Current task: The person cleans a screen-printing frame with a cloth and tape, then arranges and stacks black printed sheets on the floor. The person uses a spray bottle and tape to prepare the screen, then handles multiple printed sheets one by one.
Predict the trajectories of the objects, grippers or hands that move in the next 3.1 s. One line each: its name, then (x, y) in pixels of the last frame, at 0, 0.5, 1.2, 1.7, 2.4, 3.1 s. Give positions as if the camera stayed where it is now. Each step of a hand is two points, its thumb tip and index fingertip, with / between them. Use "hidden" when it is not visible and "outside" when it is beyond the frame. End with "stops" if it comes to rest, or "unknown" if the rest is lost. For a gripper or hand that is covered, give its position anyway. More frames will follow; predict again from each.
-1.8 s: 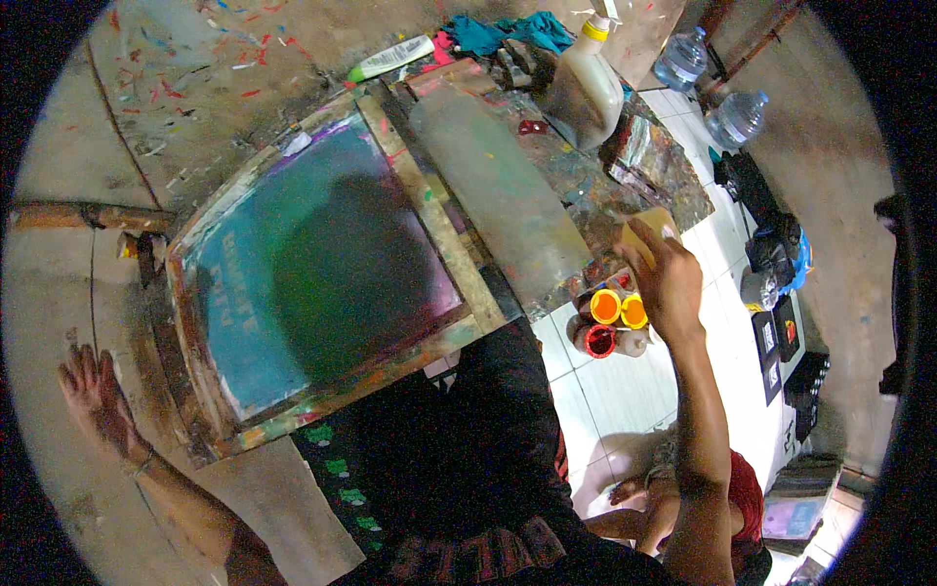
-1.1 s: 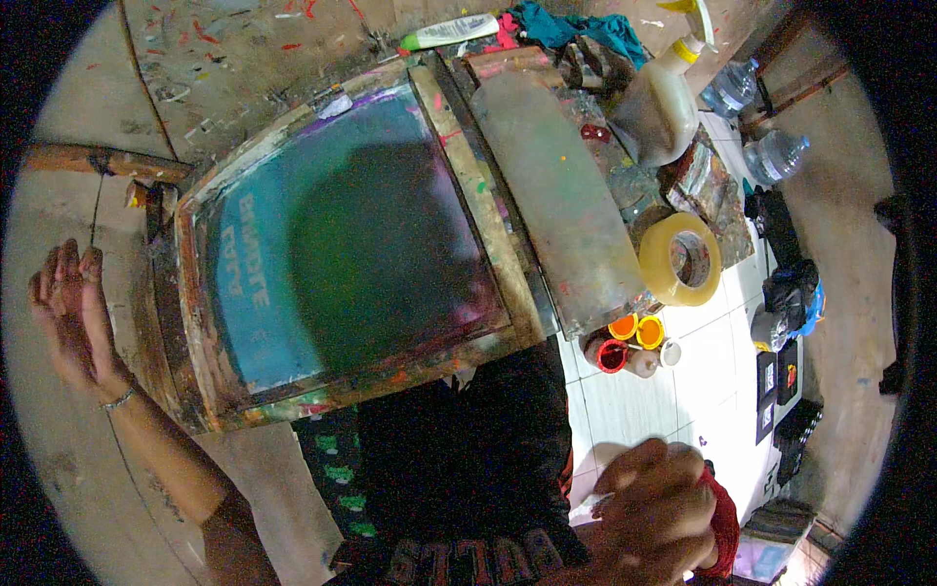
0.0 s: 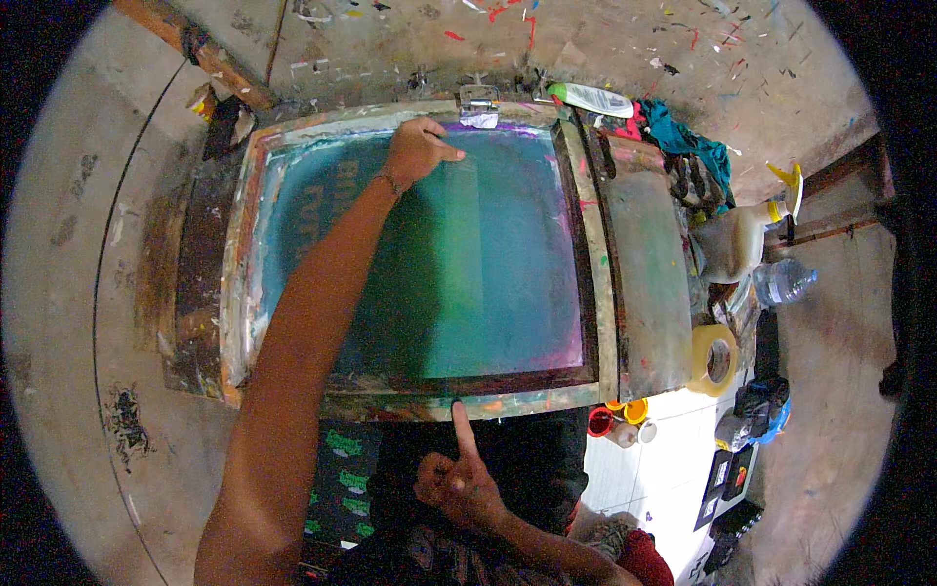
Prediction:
left hand: (460, 157)/(442, 136) (457, 151)/(441, 136) (472, 201)/(430, 132) (471, 383)/(475, 291) (476, 192)/(467, 163) (688, 323)/(690, 319)
right hand: (456, 481)/(455, 407) (451, 486)/(462, 408) (455, 482)/(468, 406) (406, 530)/(396, 447) (578, 468)/(580, 436) (678, 384)/(701, 364)

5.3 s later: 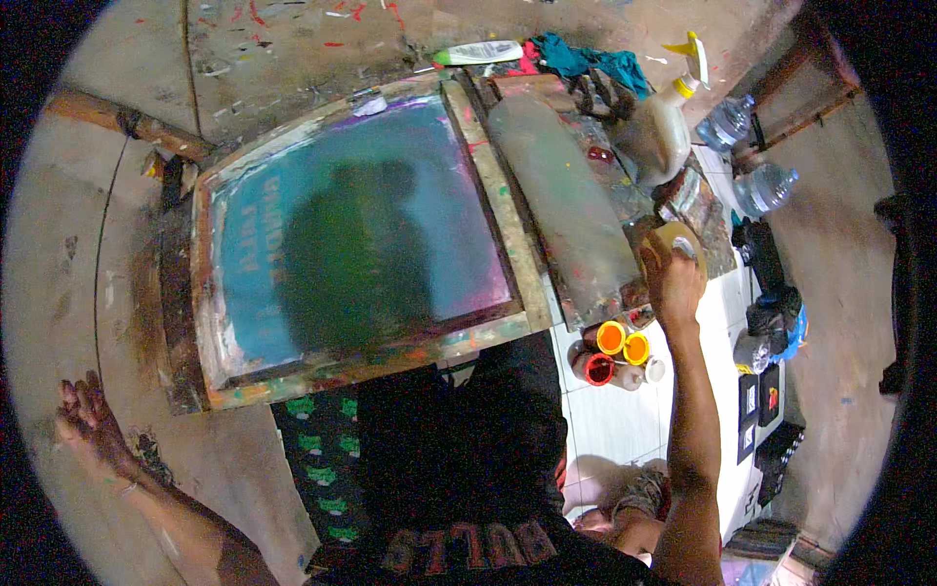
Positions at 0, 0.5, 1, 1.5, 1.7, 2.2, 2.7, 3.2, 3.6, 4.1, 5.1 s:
roll of clear yellowish packing tape: (678, 255) (667, 256) (667, 256) (667, 256) (667, 256) (667, 256) (667, 256) (667, 256) (667, 256) (663, 257) (582, 435)
left hand: (55, 402)/(60, 372) (42, 400)/(50, 408) (45, 305)/(41, 260) (323, 142)/(317, 128) (348, 160)/(332, 144) (361, 176)/(313, 141) (395, 346)/(364, 260) (404, 277)/(375, 210) (454, 288)/(460, 224) (624, 230)/(635, 217) (102, 391)/(95, 383)
right hand: (653, 254)/(660, 237) (586, 453)/(590, 403) (460, 467)/(461, 421) (373, 444)/(385, 361) (376, 444)/(391, 362) (366, 450)/(389, 364) (348, 489)/(331, 409) (367, 459)/(350, 412) (496, 421)/(485, 391) (641, 294)/(657, 269) (589, 490)/(580, 473)

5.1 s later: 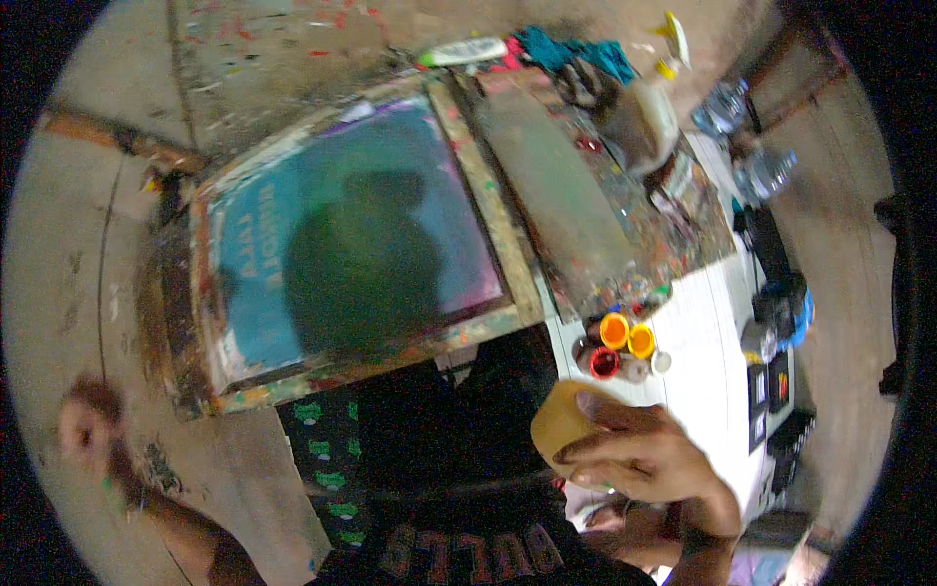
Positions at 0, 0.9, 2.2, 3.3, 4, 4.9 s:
roll of clear yellowish packing tape: (577, 428) (668, 245) (660, 247) stops
left hand: (105, 396)/(99, 389) (63, 389)/(57, 376) (399, 123)/(385, 119) (472, 319)/(454, 237) (490, 317)/(469, 249) (447, 193)/(407, 131)
right hand: (587, 485)/(576, 467) (650, 260)/(653, 240) (481, 378)/(477, 329) (460, 397)/(443, 341) (488, 377)/(471, 342) (542, 356)/(524, 340)

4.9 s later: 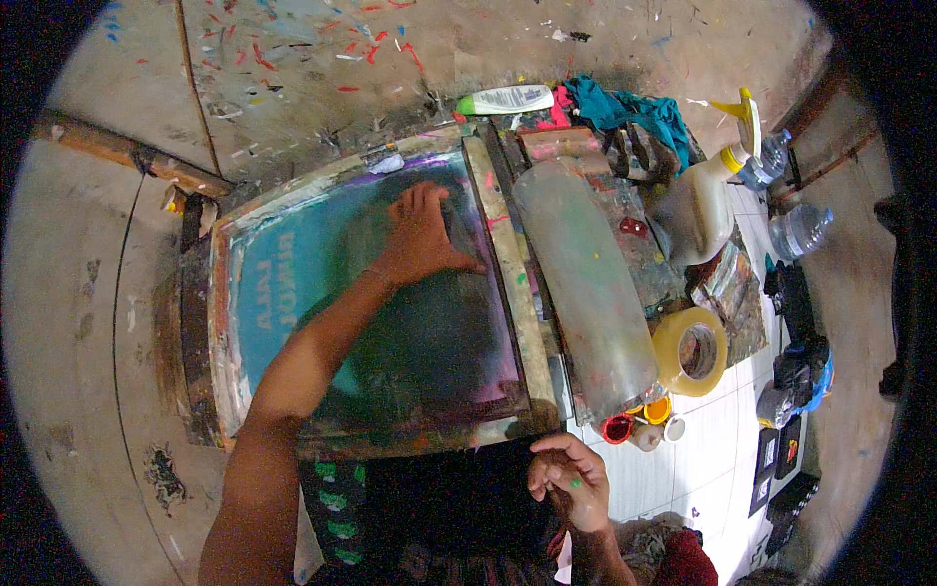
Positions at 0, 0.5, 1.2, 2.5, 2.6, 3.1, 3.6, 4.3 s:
roll of clear yellowish packing tape: (690, 350) (690, 350) (690, 350) (587, 522) (585, 543) outside (700, 412) (694, 352)
left hand: (478, 264)/(440, 189) (474, 207)/(429, 156) (497, 386)/(489, 324) (471, 493)/(464, 483) (358, 454)/(352, 446) (74, 503)/(88, 504) (81, 438)/(78, 418) (80, 366)/(84, 344)
right hand: (549, 468)/(535, 447) (575, 481)/(558, 460) (603, 488)/(596, 468) (586, 541)/(599, 513) (573, 542)/(574, 511) outside (681, 433)/(693, 413) (637, 547)/(672, 508)

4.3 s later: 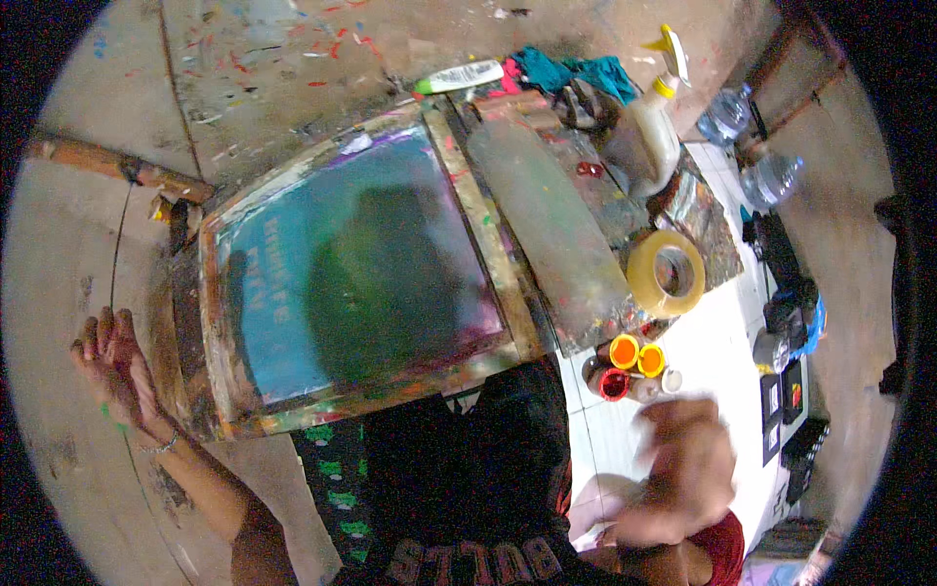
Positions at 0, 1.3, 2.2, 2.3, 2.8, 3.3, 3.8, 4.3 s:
roll of clear yellowish packing tape: (666, 272) (666, 272) (666, 272) (666, 272) (666, 272) (680, 290) (570, 468) (564, 474)
strip of clear tape: hidden (460, 243) (443, 229) (443, 229) hidden hidden hidden hidden
left hand: (80, 345)/(84, 328) (429, 168)/(404, 149) (492, 309)/(456, 255) (496, 321)/(470, 275) (531, 328)/(526, 320) (613, 439)/(609, 416) (576, 459)/(586, 436) (299, 384)/(281, 334)
right hand: (641, 442)/(666, 386) (494, 406)/(505, 347) (477, 394)/(459, 363) (470, 418)/(456, 377) (649, 302)/(665, 276) (681, 290)/(683, 289) (592, 458)/(597, 423) (554, 477)/(547, 445)

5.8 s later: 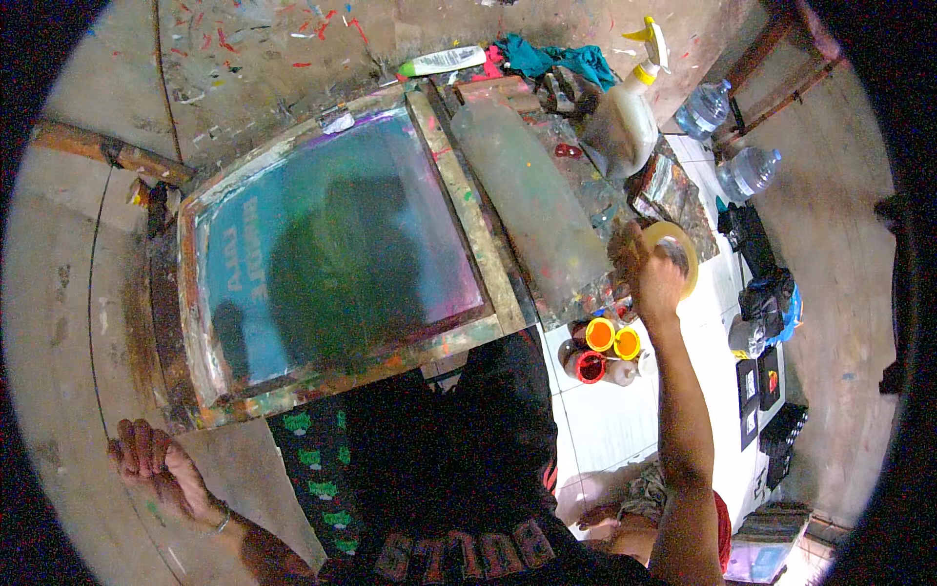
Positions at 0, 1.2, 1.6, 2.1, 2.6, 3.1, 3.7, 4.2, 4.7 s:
roll of clear yellowish packing tape: (666, 259) (657, 260) (657, 260) (657, 260) (657, 260) (657, 260) (663, 261) (619, 403) (515, 442)
left hand: (108, 443)/(125, 459) (278, 373)/(269, 356) (310, 352)/(308, 361) (330, 365)/(320, 372) (380, 329)/(382, 321) (404, 361)/(404, 347) (428, 358)/(426, 332) (598, 417)/(609, 374) (412, 415)/(412, 409)
right hand: (629, 256)/(646, 222) (507, 320)/(518, 312) (488, 296)/(506, 299) (488, 311)/(494, 293) (448, 316)/(436, 311) (440, 345)/(444, 338) (630, 245)/(640, 237) (617, 410)/(608, 403) (522, 472)/(524, 403)

